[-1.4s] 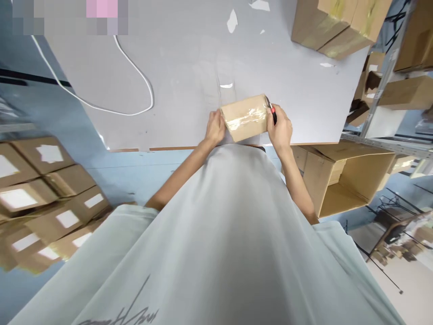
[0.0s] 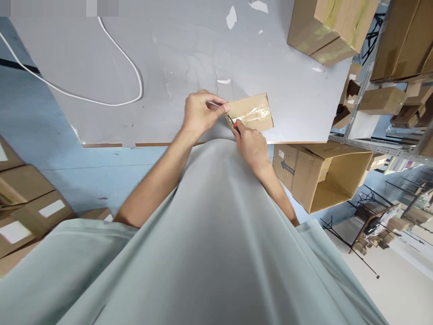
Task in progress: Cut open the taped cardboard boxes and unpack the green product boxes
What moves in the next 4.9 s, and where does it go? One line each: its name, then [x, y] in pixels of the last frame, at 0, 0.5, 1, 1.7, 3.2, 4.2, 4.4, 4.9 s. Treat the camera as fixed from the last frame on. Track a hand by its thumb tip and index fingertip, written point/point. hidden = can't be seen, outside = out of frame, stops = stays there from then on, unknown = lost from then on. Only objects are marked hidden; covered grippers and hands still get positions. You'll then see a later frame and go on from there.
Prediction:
red and black utility knife: [236, 127] [235, 130] [232, 137] [270, 133] [271, 135] [270, 133] stops
left hand: [230, 107]/[226, 106] [230, 105]/[226, 105] [235, 99]/[225, 102] [261, 139]/[267, 122] [261, 136]/[262, 122] [262, 135]/[261, 122] [261, 134]/[264, 122] [261, 137]/[267, 121]
right hand: [233, 129]/[235, 122] [237, 134]/[234, 134] [233, 142]/[232, 138] [268, 133]/[270, 125] [269, 136]/[271, 129] [268, 129]/[266, 129] [267, 125]/[266, 125] [270, 131]/[267, 131]

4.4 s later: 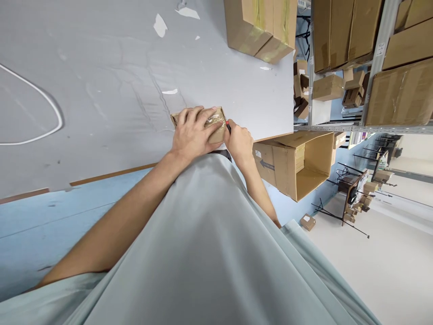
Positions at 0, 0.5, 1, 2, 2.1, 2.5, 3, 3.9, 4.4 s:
small taped cardboard box: [210, 125] [210, 125] [211, 124] [195, 128] [194, 128] [193, 122] [193, 121] [175, 132] [204, 125]
red and black utility knife: [229, 129] [231, 131] [235, 143] [230, 129] [221, 125] [190, 133] [194, 129] [227, 137] [231, 125]
left hand: [223, 137]/[223, 125] [224, 140]/[226, 124] [222, 143]/[224, 128] [171, 141]/[169, 132] [171, 142]/[169, 133] [173, 142]/[168, 130] [172, 142]/[167, 129] [141, 144]/[134, 134] [184, 136]/[183, 132]
right hand: [225, 127]/[226, 127] [231, 132]/[229, 133] [234, 143]/[231, 142] [227, 126]/[227, 133] [216, 126]/[214, 124] [180, 136]/[187, 134] [188, 126]/[185, 131] [220, 121]/[222, 131] [226, 122]/[223, 123]

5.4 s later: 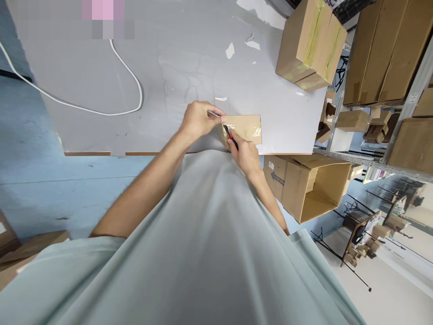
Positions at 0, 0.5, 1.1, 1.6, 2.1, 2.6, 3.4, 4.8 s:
small taped cardboard box: [243, 129] [242, 130] [242, 131] [247, 127] [246, 126] [246, 130] [242, 133] [228, 126]
red and black utility knife: [232, 138] [222, 152] [233, 147] [269, 145] [263, 138] [263, 145] [275, 155] [269, 131]
left hand: [225, 120]/[226, 118] [223, 117]/[226, 116] [222, 120]/[224, 118] [255, 148]/[262, 135] [254, 144]/[261, 133] [253, 147]/[259, 139] [229, 139]/[219, 118] [210, 128]/[203, 121]
right hand: [229, 140]/[226, 128] [224, 155]/[220, 148] [231, 148]/[227, 139] [267, 145]/[266, 136] [262, 137]/[262, 130] [264, 148]/[261, 145] [274, 151]/[278, 144] [252, 131]/[249, 127]

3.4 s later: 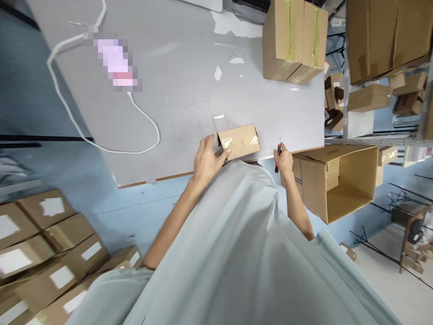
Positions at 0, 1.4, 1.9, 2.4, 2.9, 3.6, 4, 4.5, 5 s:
small taped cardboard box: [239, 142] [233, 136] [238, 135] [235, 135] [232, 128] [245, 137] [246, 138] [250, 134] [248, 139]
red and black utility knife: [278, 155] [269, 132] stops
green product box with pink bottle picture: hidden hidden [234, 131] [234, 131] [234, 131] [251, 131] [251, 132] [249, 130] [248, 129]
left hand: [228, 150]/[215, 133] [213, 144]/[207, 139] [215, 138]/[214, 142] [227, 156]/[222, 141] [240, 142]/[242, 129] [239, 146]/[241, 135] [241, 139]/[241, 136] [238, 140]/[238, 126] [235, 145]/[229, 130]
right hand: [276, 151]/[281, 143] [251, 137]/[247, 133] [249, 134]/[252, 136] [245, 138]/[241, 117] [251, 135]/[242, 114] [264, 136]/[263, 119] [261, 136]/[261, 121] [263, 133]/[262, 115] [261, 136]/[259, 121]

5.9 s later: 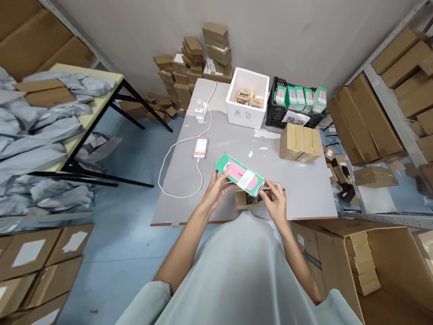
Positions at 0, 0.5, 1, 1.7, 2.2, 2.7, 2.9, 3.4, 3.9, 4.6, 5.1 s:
green product box with pink bottle picture: [239, 175] [238, 173] [255, 174] [260, 185] [263, 180] [268, 175] [267, 170] [267, 165] [267, 169] [270, 168] [263, 183]
left hand: [230, 171]/[226, 168] [213, 168]/[223, 171] [237, 159]/[243, 155] [256, 158]/[255, 154] [236, 169]/[245, 162] [251, 195]/[258, 186] [256, 193]/[255, 180] [265, 193]/[246, 172] [259, 191]/[251, 181] [254, 183]/[249, 180] [253, 173]/[252, 172]
right hand: [261, 191]/[262, 179] [264, 180]/[266, 168] [270, 182]/[261, 187] [269, 192]/[258, 203] [268, 189]/[266, 173] [274, 189]/[267, 177] [274, 184]/[269, 171] [258, 183]/[272, 165] [266, 182]/[269, 169] [268, 175]/[275, 163] [257, 198]/[265, 173]

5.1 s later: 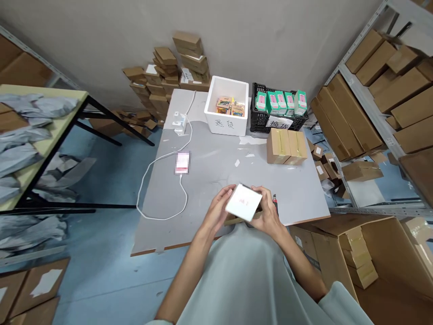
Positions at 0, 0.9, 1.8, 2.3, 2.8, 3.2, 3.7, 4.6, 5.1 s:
small taped cardboard box: [233, 219] [233, 219] [233, 219] [233, 219] [233, 219] [233, 219] [244, 205] outside outside
green product box with pink bottle picture: [244, 202] [269, 186] [296, 128] [290, 98] [294, 97] [294, 97] [294, 97] hidden hidden
left hand: [234, 190]/[235, 187] [263, 178]/[262, 181] [292, 141]/[279, 141] [287, 104]/[282, 103] [289, 114]/[288, 112] [246, 171]/[239, 174] [236, 210]/[226, 210] outside unknown
right hand: [242, 215]/[248, 188] [270, 184]/[265, 189] [290, 145]/[285, 145] [277, 147]/[277, 145] [277, 148]/[277, 145] [281, 148]/[281, 145] [267, 200]/[261, 202] outside outside

